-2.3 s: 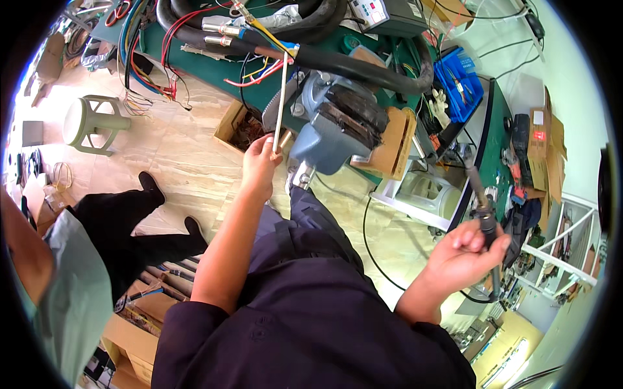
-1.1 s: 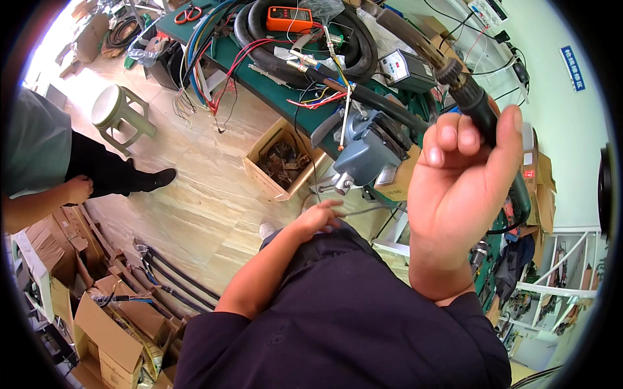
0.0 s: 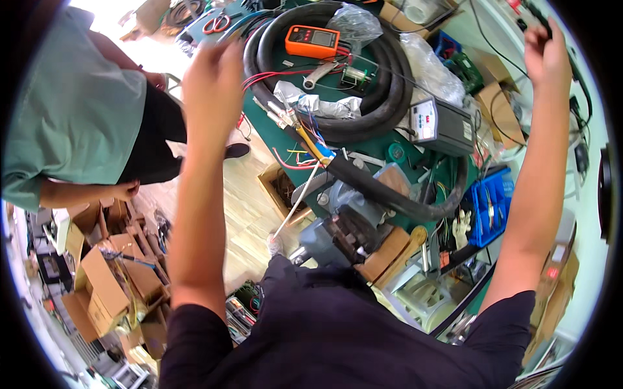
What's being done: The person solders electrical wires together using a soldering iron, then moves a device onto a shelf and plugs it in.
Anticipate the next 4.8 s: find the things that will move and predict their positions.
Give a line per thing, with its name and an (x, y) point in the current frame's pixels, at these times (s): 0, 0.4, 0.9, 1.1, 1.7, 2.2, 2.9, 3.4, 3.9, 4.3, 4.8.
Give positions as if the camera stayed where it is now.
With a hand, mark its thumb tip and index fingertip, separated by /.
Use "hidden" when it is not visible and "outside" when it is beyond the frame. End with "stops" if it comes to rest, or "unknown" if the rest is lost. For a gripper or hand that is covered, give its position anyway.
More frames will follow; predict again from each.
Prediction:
soldering iron: (538, 21) (417, 53) (362, 85) (343, 84) (332, 88) stops
left hand: (243, 59)/(239, 49) (303, 153)/(314, 145) (309, 143)/(324, 156) (309, 145)/(324, 157) (311, 146)/(325, 161) stops

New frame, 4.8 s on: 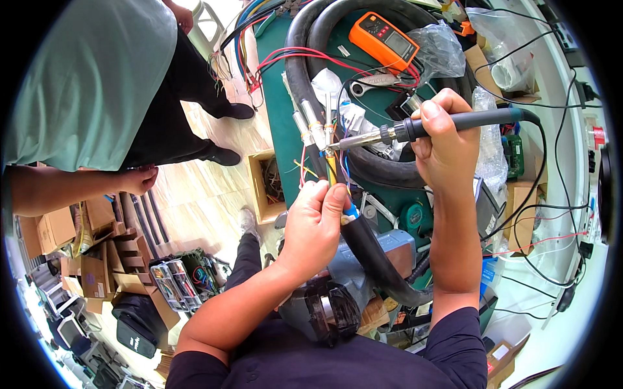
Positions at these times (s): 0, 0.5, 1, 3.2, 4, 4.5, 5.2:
soldering iron: (409, 130) (409, 177) (392, 181) (384, 187) (381, 192) stops
left hand: (341, 189)/(343, 210) (338, 187)/(341, 211) (334, 186)/(340, 210) (333, 187)/(339, 210) (333, 187)/(340, 210) (309, 228)/(294, 221) (290, 217)/(284, 219)
right hand: (424, 106)/(427, 119) (424, 193)/(426, 171) (403, 198)/(403, 181) (398, 203)/(401, 186) (385, 211)/(393, 196) (388, 216)/(395, 198) (388, 208)/(393, 195)

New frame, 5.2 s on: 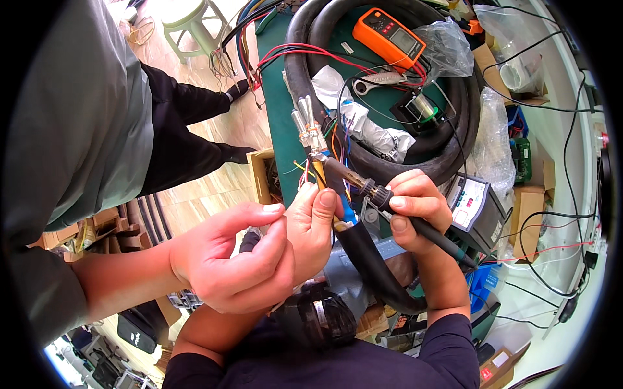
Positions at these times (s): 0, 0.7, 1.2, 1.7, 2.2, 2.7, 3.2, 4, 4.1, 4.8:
soldering iron: (382, 198) (386, 191) (390, 189) (386, 190) (387, 191) (387, 190) (386, 195) (390, 201) (386, 198) (371, 208)
left hand: (282, 223)/(275, 226) (267, 213)/(268, 227) (336, 207)/(337, 215) (331, 190)/(339, 215) (334, 192)/(342, 214) (335, 191)/(342, 213) (335, 191)/(343, 214) (329, 194)/(336, 216) stops
right hand: (389, 216)/(393, 203) (397, 208)/(400, 193) (406, 207)/(406, 188) (397, 206)/(402, 191) (397, 208)/(402, 194) (398, 206)/(403, 192) (394, 211)/(398, 198) (400, 219)/(408, 200) (395, 218)/(404, 199) (373, 230)/(386, 213)

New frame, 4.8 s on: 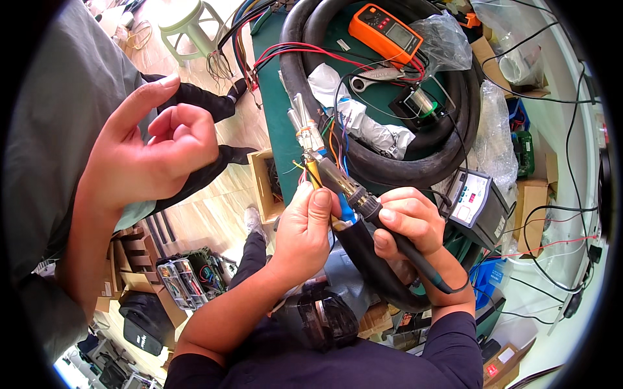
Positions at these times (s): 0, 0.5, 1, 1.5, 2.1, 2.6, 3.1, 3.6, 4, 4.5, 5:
soldering iron: (369, 207) (364, 213) (424, 202) (459, 194) (473, 228) (481, 237) (491, 254) (487, 333) (484, 365) (543, 339) hidden
thick black multi-core cable: (347, 225) (346, 226) (346, 225) (349, 231) (346, 236) (349, 237) (350, 239) (346, 234) stops
left hand: (324, 191)/(334, 214) (325, 191)/(334, 212) (323, 194)/(334, 213) (330, 200)/(323, 195) (322, 199)/(320, 191) (322, 194)/(329, 191) (317, 191)/(321, 196) (324, 199)/(318, 200) (252, 178)/(266, 197) (190, 40)/(211, 64) (205, 9)/(209, 38)
right hand: (372, 229)/(384, 212) (365, 232)/(376, 222) (456, 223)/(442, 199) (490, 195)/(470, 190) (502, 231)/(483, 223) (505, 240)/(488, 231) (513, 262)/(498, 252) (499, 343)/(492, 332) (504, 371)/(485, 373) (568, 329)/(554, 338) unknown

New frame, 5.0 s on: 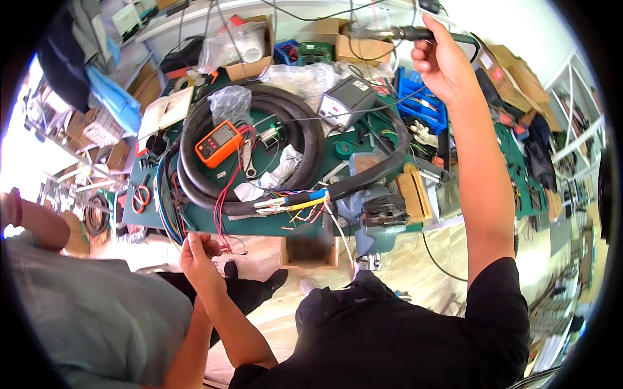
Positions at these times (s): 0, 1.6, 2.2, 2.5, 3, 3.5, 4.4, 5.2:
soldering iron: (411, 33) (427, 89) (412, 60) (383, 21) hidden hidden outside outside
left hand: (191, 233)/(207, 237) (327, 100)/(319, 112) (323, 93)/(323, 105) (347, 88)/(343, 97) (371, 18)/(355, 17) outside outside outside
right hand: (426, 18)/(425, 33) (435, 83)/(430, 88) (428, 61)/(416, 63) (403, 23)/(388, 24) outside outside (326, 33)/(300, 43) (493, 64)/(487, 65)

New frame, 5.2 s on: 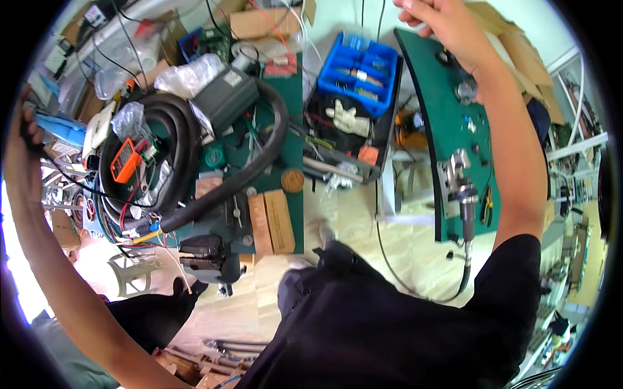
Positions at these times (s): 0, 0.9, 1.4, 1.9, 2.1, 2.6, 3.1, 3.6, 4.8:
soldering iron: (25, 122) hidden hidden (40, 101) (43, 100) (49, 101) (84, 40) (89, 29) (115, 25)
black power cord: hidden outside outside (264, 59) (277, 60) (360, 60) (389, 5) outside outside
right hand: outside/(402, 4) outside (307, 27)/(286, 19) (268, 73)/(258, 62) (272, 76)/(264, 69) (348, 68)/(351, 64) (385, 7)/(388, 7) outside outside

